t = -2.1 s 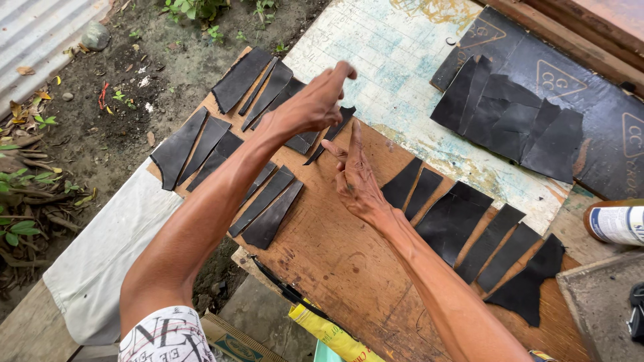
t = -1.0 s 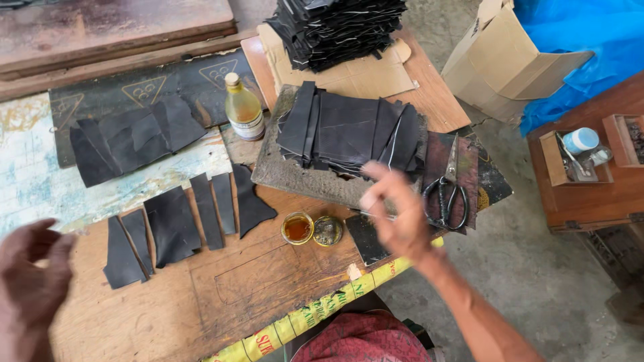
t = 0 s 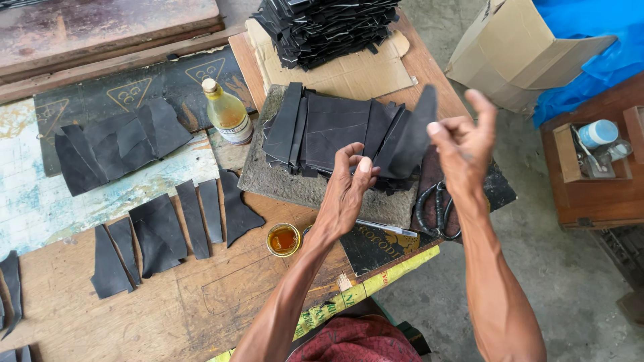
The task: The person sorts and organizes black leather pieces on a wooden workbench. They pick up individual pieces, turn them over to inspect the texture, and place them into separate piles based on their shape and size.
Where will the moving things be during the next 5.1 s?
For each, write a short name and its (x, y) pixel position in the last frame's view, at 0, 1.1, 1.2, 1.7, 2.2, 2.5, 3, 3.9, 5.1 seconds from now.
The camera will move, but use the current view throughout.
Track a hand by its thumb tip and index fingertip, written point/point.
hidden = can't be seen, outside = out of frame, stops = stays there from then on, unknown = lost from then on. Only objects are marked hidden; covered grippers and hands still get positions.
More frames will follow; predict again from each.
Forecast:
curved tapered black leather piece: (406, 136) (234, 295) (234, 295) (232, 294) (221, 303) (218, 305) (223, 297) (230, 303) (212, 295)
left hand: (366, 160)/(360, 145) (224, 290)/(206, 270) (225, 290)/(207, 267) (229, 297)/(204, 259) (220, 305)/(193, 265) (216, 307)/(190, 268) (221, 300)/(197, 266) (227, 315)/(206, 258) (202, 303)/(177, 249)
right hand: (432, 126)/(471, 88) (287, 257)/(261, 259) (286, 257)/(261, 260) (286, 258)/(261, 261) (286, 256)/(254, 254) (281, 256)/(254, 258) (288, 260)/(261, 263) (232, 291)/(215, 257) (226, 327)/(206, 297)

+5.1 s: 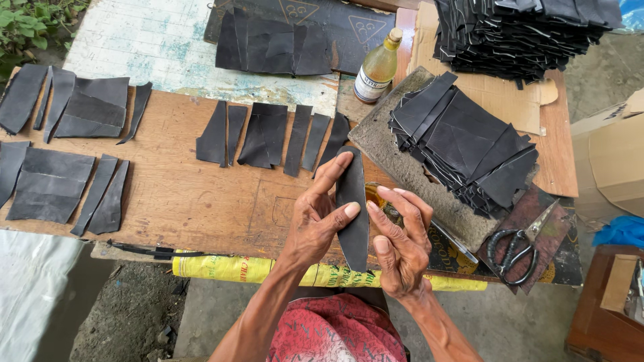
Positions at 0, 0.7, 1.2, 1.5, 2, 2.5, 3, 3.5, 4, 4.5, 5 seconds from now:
curved tapered black leather piece: (352, 208) (354, 210) (347, 201) (345, 188) (342, 183) (339, 180) (335, 175) (348, 187) (331, 173) (299, 189) (198, 120)
left hand: (358, 208)/(349, 156) (361, 213)/(353, 159) (352, 203)/(338, 153) (358, 212)/(343, 160) (359, 210)/(343, 153) (356, 218)/(339, 149) (357, 215)/(330, 143) (362, 230)/(347, 154) (357, 207)/(321, 144) (278, 194)/(274, 177) (196, 175)/(185, 144)
right hand: (379, 236)/(368, 204) (380, 227)/(371, 192) (389, 241)/(377, 216) (380, 234)/(380, 192) (380, 237)/(369, 203) (372, 244)/(365, 203) (366, 248)/(366, 213) (382, 238)/(366, 194) (413, 252)/(389, 223) (347, 209)/(365, 157) (228, 72)/(235, 14)

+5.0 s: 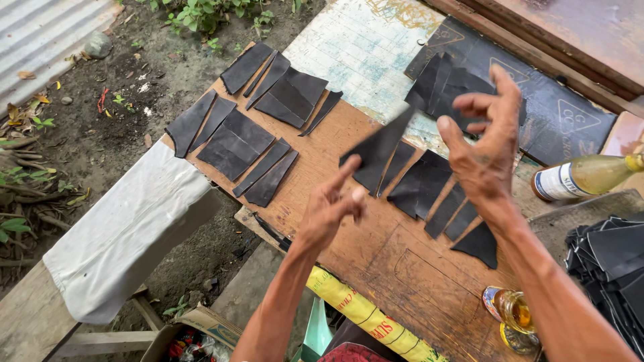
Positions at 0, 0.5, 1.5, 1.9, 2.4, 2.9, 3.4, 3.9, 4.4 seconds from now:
curved tapered black leather piece: (380, 149) (330, 117) (333, 118) (325, 110) (323, 117) stops
narrow trapezoid black leather piece: (603, 222) (603, 222) (603, 222) (603, 222) (603, 222) (603, 222) (624, 233) (594, 222) (476, 264)
left hand: (359, 197)/(353, 161) (336, 146)/(318, 135) (323, 165)/(323, 140) (337, 141)/(335, 122) (601, 239)/(621, 220) (624, 253)/outside (619, 250)/outside (619, 242)/(638, 231) (506, 296)/(514, 259)
right hand: (446, 125)/(484, 79) (367, 142)/(369, 98) (357, 142)/(356, 93) (467, 194)/(472, 159) outside outside outside outside (547, 333)/(528, 300)

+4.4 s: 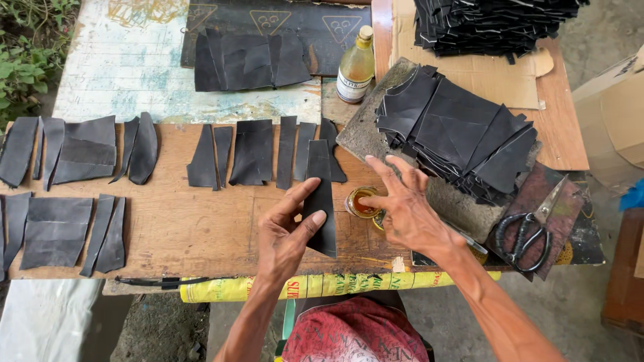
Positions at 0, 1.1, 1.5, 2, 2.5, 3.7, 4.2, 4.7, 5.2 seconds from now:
narrow trapezoid black leather piece: (320, 198) (333, 203) (332, 206) (354, 216) (356, 215) (350, 200) (338, 185) (321, 179) (337, 177)
left hand: (325, 216)/(318, 182) (328, 225)/(318, 183) (325, 229)/(321, 183) (345, 250)/(340, 185) (346, 248)/(342, 184) (347, 240)/(335, 169) (337, 223)/(316, 156) (319, 212)/(300, 161) (341, 234)/(319, 162)
right hand: (389, 218)/(363, 203) (395, 223)/(368, 212) (391, 217)/(365, 214) (363, 209)/(361, 172) (368, 215)/(362, 175) (373, 223)/(365, 178) (359, 248)/(346, 202) (384, 217)/(366, 207) (363, 224)/(358, 181)

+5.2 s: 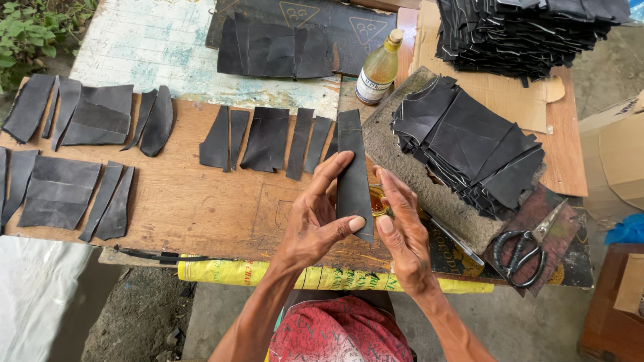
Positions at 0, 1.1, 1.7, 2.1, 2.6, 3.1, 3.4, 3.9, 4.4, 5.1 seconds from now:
narrow trapezoid black leather piece: (353, 176) (346, 165) (355, 178) (372, 208) (371, 214) (255, 180) (206, 158) (66, 14) (91, 26) (113, 36)
left hand: (366, 226)/(350, 155) (364, 214)/(340, 142) (364, 227)/(351, 152) (364, 261)/(374, 183) (366, 264)/(372, 185) (292, 216)/(255, 158) (247, 193)/(201, 149) (68, 27)/(65, 0) (91, 40)/(88, 20) (270, 70)/(277, 64)
right hand: (386, 221)/(385, 178) (378, 239)/(373, 204) (391, 230)/(375, 189) (402, 212)/(397, 169) (395, 217)/(394, 168) (307, 250)/(304, 213) (276, 217)/(270, 192) (268, 177)/(265, 159) (283, 184)/(281, 175) (432, 160)/(430, 150)

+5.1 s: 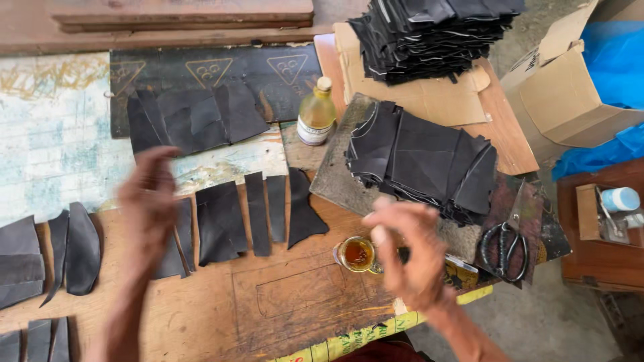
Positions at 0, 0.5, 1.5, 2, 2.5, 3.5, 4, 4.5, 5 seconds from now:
large squarish black leather piece: (424, 156) (424, 156) (428, 155) (443, 146) (323, 220) (337, 301) (344, 303) (335, 294) (323, 289)
left hand: (168, 169)/(175, 159) (364, 139)/(366, 126) (402, 148)/(421, 113) (420, 124)/(421, 90) (320, 228)/(300, 200) (350, 318)/(320, 273) (358, 319)/(327, 274) (353, 312)/(319, 268) (343, 305)/(306, 265)
right hand: (379, 230)/(374, 219) (429, 171)/(455, 126) (452, 160)/(473, 129) (479, 165)/(500, 134) (411, 254)/(390, 253) (387, 270)/(378, 248) (391, 281)/(377, 243) (396, 304)/(376, 263) (412, 317)/(385, 291)

